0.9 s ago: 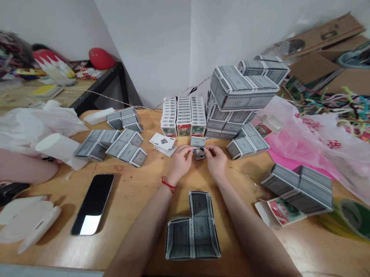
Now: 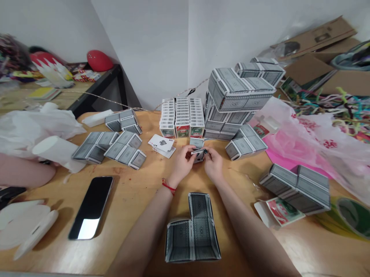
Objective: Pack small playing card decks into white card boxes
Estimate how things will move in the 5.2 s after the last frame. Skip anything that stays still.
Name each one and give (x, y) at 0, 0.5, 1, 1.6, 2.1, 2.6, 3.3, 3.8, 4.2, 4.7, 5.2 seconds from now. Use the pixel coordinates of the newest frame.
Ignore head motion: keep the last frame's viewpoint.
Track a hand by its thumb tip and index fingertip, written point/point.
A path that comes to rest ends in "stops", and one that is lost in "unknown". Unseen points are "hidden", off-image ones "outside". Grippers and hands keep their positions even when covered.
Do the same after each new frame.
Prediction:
left hand: (195, 155)/(196, 148) (190, 153)/(193, 146) (190, 156)/(193, 146) (193, 154)/(195, 150) (188, 154)/(193, 151) (187, 155)/(193, 148) (191, 153)/(194, 153) (190, 152)/(192, 150) stops
right hand: (206, 155)/(200, 150) (202, 151)/(199, 150) (202, 150)/(200, 151) (201, 152)/(197, 151) (204, 153)/(199, 151) (206, 152)/(201, 149) (200, 157)/(201, 145) (201, 158)/(200, 146) (204, 157)/(200, 147) (199, 153)/(198, 152) (198, 155)/(195, 151)

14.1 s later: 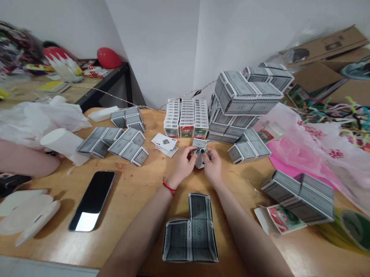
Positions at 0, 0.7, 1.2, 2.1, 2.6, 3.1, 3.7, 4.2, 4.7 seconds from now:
left hand: (196, 154)/(198, 149) (197, 153)/(197, 152) (197, 154)/(200, 153) (198, 157)/(204, 154) (197, 158)/(204, 154) (198, 156)/(203, 152) (190, 151)/(191, 149) (187, 150)/(190, 151) (187, 148)/(189, 147)
right hand: (204, 152)/(202, 151) (204, 151)/(201, 152) (205, 152)/(202, 150) (208, 152)/(207, 151) (209, 153)/(207, 151) (210, 152)/(209, 151) (201, 153)/(200, 153) (197, 158)/(191, 157) (194, 160)/(193, 152)

